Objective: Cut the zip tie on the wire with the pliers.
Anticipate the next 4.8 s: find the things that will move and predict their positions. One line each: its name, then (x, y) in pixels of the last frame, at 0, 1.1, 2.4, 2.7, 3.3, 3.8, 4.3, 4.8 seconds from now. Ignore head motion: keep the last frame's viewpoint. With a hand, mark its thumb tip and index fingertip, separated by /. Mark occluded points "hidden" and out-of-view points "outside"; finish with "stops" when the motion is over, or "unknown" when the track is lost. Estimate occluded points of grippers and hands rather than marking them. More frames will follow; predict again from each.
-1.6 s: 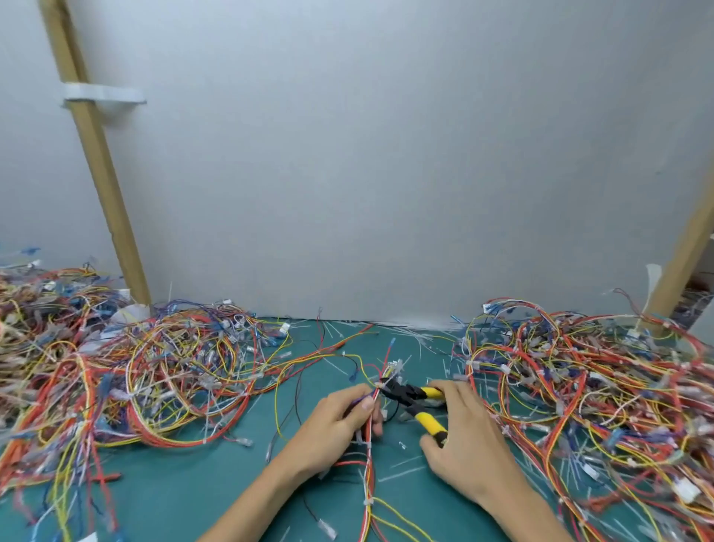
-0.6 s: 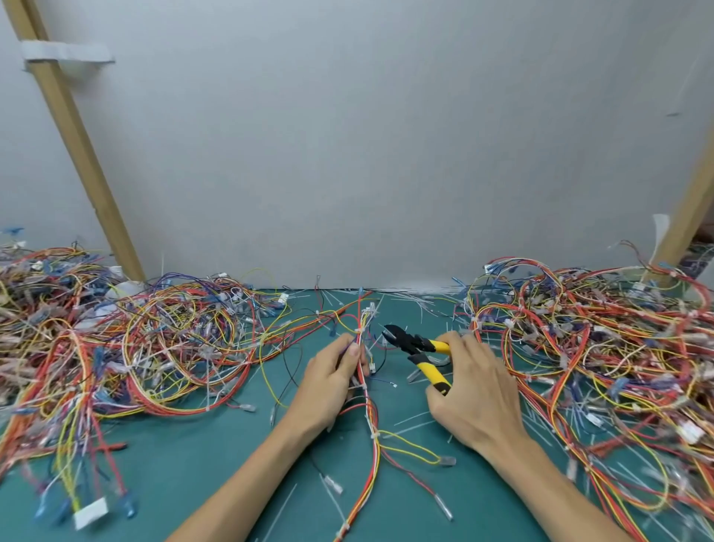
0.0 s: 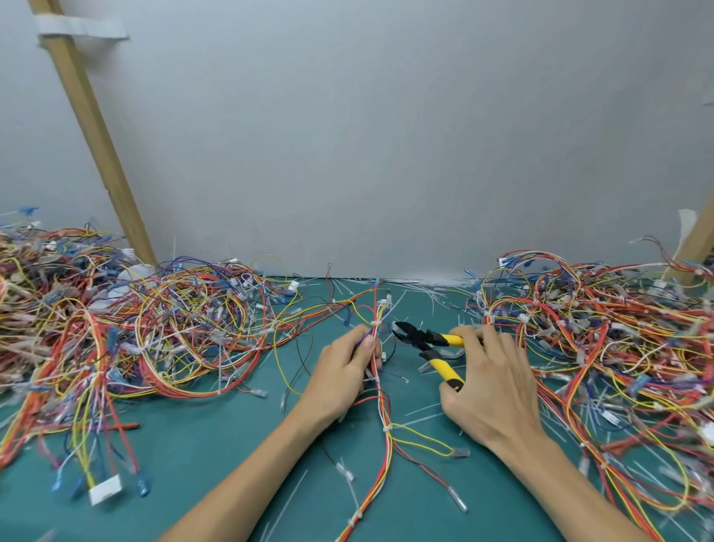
yellow-handled cutting pliers: (428, 344) (430, 353) (425, 352) (425, 353) (426, 348) (446, 325) (463, 322) (469, 327)
left hand: (371, 336)/(375, 360) (381, 347)/(382, 371) (382, 346)/(379, 373) (382, 345)/(378, 374) (385, 344)/(379, 372) (380, 346)/(379, 371) (377, 338)/(387, 356) (345, 325)/(367, 336)
right hand: (446, 383)/(453, 341) (441, 374)/(461, 376) (444, 378)/(453, 370) (445, 379)/(454, 370) (444, 373)/(458, 369) (444, 356)/(451, 316) (452, 346)/(464, 335) (459, 354)/(468, 356)

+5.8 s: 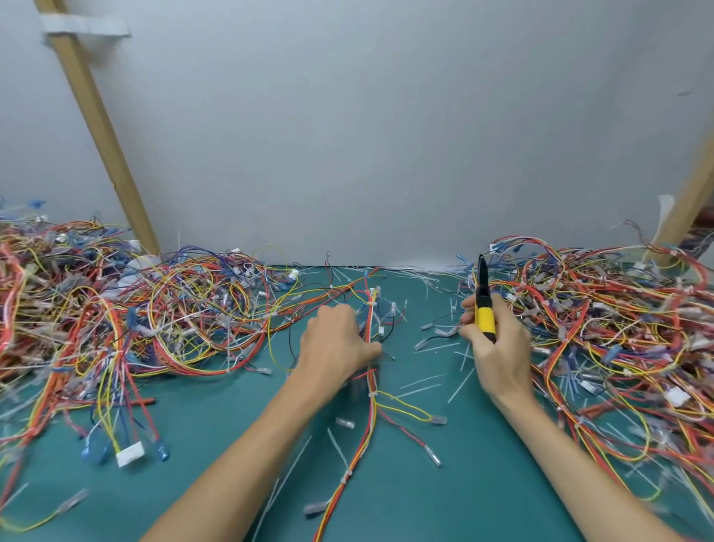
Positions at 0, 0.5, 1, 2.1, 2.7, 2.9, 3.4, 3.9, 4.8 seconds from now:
yellow-handled cutting pliers: (484, 304) (479, 308) (470, 314) (478, 319) (468, 317) (469, 316) (458, 319) (424, 329) (412, 340)
red and yellow zip-tied wire harness: (373, 386) (370, 379) (366, 373) (381, 405) (378, 378) (378, 378) (378, 378) (373, 374) (366, 376)
left hand: (373, 342)/(351, 343) (387, 332)/(399, 344) (379, 316)/(379, 321) (408, 358)/(409, 351) (385, 327)/(382, 322) (384, 326)/(381, 320) (384, 326)/(381, 322) (377, 323)/(372, 317) (371, 325)/(362, 324)
right hand: (463, 325)/(462, 310) (454, 326)/(452, 307) (445, 329)/(441, 331) (440, 322)/(446, 323) (443, 339)/(443, 345) (444, 338)/(442, 336) (436, 343)/(435, 338) (419, 354)/(428, 332) (416, 368)/(426, 343)

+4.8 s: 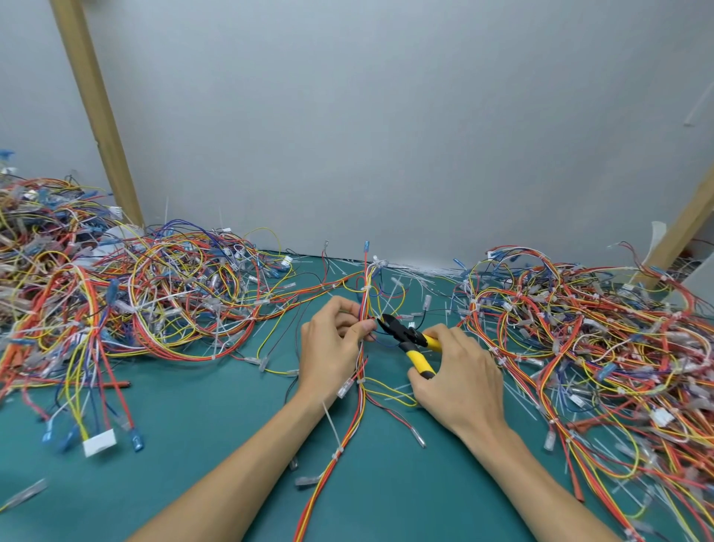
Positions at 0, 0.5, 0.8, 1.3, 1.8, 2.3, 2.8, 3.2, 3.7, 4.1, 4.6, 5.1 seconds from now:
yellow-handled cutting pliers: (411, 341) (413, 337) (410, 339) (414, 344) (419, 347) (418, 349) (418, 351) (421, 349) (420, 352) (429, 348) stops
red and yellow zip-tied wire harness: (361, 374) (364, 374) (363, 374) (357, 378) (360, 382) (357, 383) (357, 385) (358, 385) (357, 384) (371, 384) (374, 397) (368, 393)
left hand: (371, 322)/(362, 320) (372, 322)/(367, 317) (363, 318)/(368, 315) (364, 322)/(371, 319) (372, 326)/(379, 325) (372, 328)/(378, 328) (373, 329)/(381, 330) (373, 330)/(379, 330) (373, 329)/(378, 328) (384, 325)/(406, 316) (393, 344)/(390, 329) (401, 341)/(389, 332)
right hand: (413, 369)/(424, 345) (416, 367)/(430, 337) (416, 368)/(426, 339) (415, 361)/(423, 351) (422, 363)/(437, 359) (421, 368)/(433, 357) (429, 371)/(433, 358) (433, 371)/(438, 357) (437, 373)/(441, 368) (438, 370)/(452, 369) stops

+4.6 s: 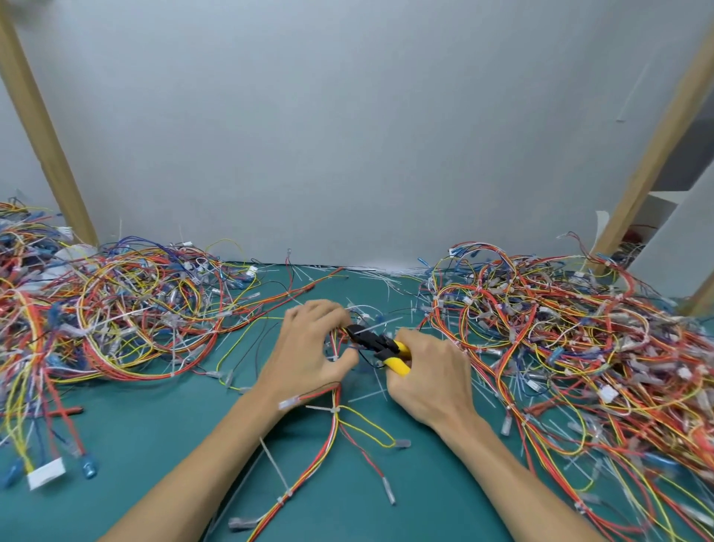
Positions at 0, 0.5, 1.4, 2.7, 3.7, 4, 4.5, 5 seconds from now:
red and yellow zip-tied wire harness: (336, 400) (331, 397) (327, 397) (329, 397) (329, 405) (330, 404) (330, 377) (331, 387)
left hand: (352, 347)/(350, 332) (360, 343)/(350, 335) (343, 339)/(334, 340) (338, 339)/(342, 325) (343, 350)/(347, 331) (345, 348)/(350, 330) (354, 327)/(335, 341) (342, 326)/(348, 332)
right hand: (394, 369)/(405, 363) (397, 369)/(408, 363) (395, 368)/(402, 338) (395, 370)/(402, 344) (399, 375)/(404, 368) (402, 376)/(410, 371) (407, 369)/(422, 367) (408, 371)/(411, 361)

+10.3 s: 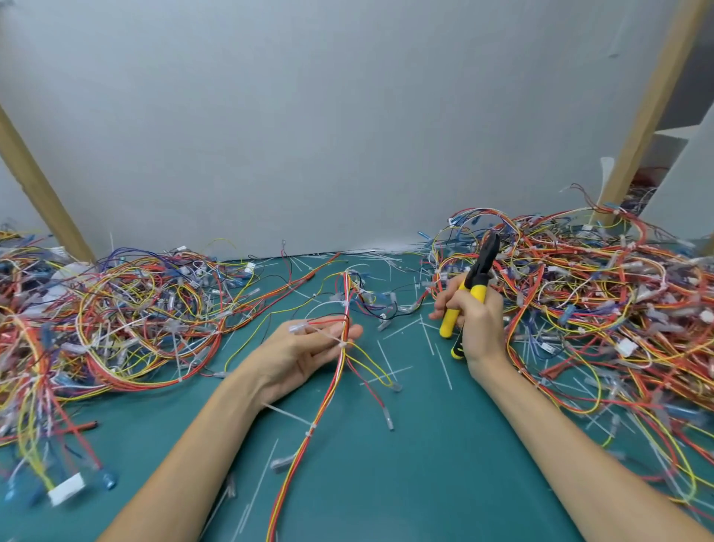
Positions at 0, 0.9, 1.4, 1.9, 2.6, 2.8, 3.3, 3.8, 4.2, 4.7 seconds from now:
yellow-handled cutting pliers: (474, 285) (431, 288) (396, 299) (385, 312) (381, 317) (382, 316) (386, 321) stops
red and yellow zip-tied wire harness: (343, 345) (325, 339) (332, 345) (336, 351) (340, 358) (340, 358) (327, 355) stops
left hand: (338, 339)/(350, 328) (324, 313)/(338, 310) (340, 320)/(346, 319) (347, 325)/(349, 326) (355, 327)/(354, 336) (356, 322)/(356, 332) (343, 317)/(358, 331) (347, 319)/(362, 334) (348, 321)/(361, 333) (351, 324)/(362, 335)
right hand: (448, 303)/(445, 298) (400, 312)/(421, 300) (399, 335)/(403, 293) (404, 345)/(394, 299) (398, 344)/(388, 308) (399, 336)/(389, 308) (397, 339)/(393, 324) (396, 344)/(390, 315) (402, 344)/(403, 333) (400, 346)/(391, 321)

